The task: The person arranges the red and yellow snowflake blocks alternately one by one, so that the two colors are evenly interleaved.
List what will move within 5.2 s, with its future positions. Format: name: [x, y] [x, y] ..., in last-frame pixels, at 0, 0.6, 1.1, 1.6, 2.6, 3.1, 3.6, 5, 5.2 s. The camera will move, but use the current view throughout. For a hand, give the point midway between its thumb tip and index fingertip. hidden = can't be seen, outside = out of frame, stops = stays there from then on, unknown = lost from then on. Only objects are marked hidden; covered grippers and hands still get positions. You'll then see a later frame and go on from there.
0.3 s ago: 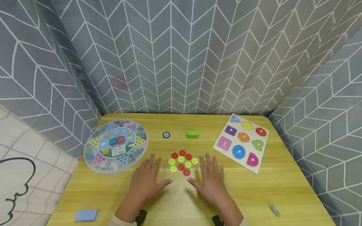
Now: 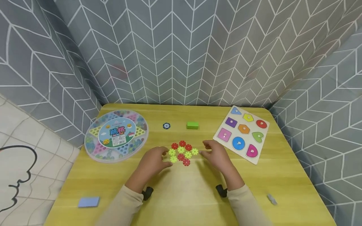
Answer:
yellow snowflake block: [174, 159] hidden hidden [168, 164] [156, 189] [149, 194] [148, 194] stops
red snowflake block: [186, 162] [186, 162] [187, 166] [190, 166] [173, 185] [165, 190] [165, 190] [158, 191] [158, 191]
left hand: [168, 159] [172, 161] [169, 168] [168, 167] [153, 191] [149, 197] stops
right hand: [200, 148] [189, 154] [186, 168] [188, 169] [170, 187] [163, 192] [163, 192] [167, 177] [187, 159]

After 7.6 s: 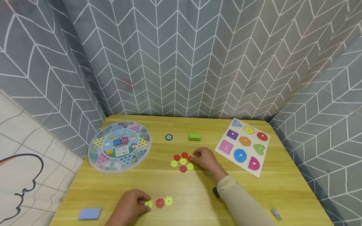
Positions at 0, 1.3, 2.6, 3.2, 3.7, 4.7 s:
red snowflake block: [191, 159] [177, 196] stops
red snowflake block: [184, 155] [184, 155] [184, 155] [185, 155] [189, 167] [197, 196]
right hand: [191, 156] [183, 178] [187, 181] [184, 156] unknown

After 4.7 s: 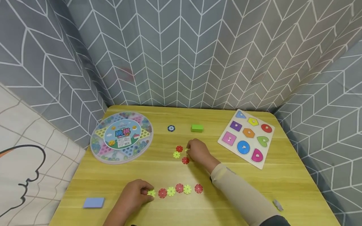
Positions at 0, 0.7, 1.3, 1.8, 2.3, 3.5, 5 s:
yellow snowflake block: [187, 151] [202, 163] [210, 188] stops
red snowflake block: [186, 160] [186, 160] [186, 160] [190, 162] [220, 188] stops
yellow snowflake block: [176, 154] [176, 154] [176, 154] [176, 154] [176, 154] [177, 154] [230, 191]
right hand: [186, 152] [201, 164] [197, 170] [189, 164] [218, 187] [177, 151] [229, 190]

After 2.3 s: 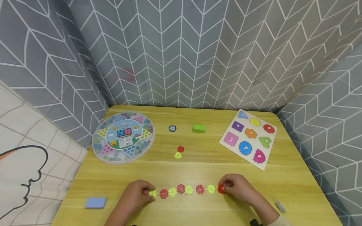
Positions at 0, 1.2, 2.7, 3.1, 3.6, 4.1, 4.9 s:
yellow snowflake block: [178, 155] [178, 154] [232, 192] stops
red snowflake block: [180, 149] [180, 149] [180, 149] [180, 149] [181, 148] [181, 149] [244, 190]
right hand: [219, 188] [178, 152] [230, 191] [213, 162] [178, 149] [183, 150] [243, 189]

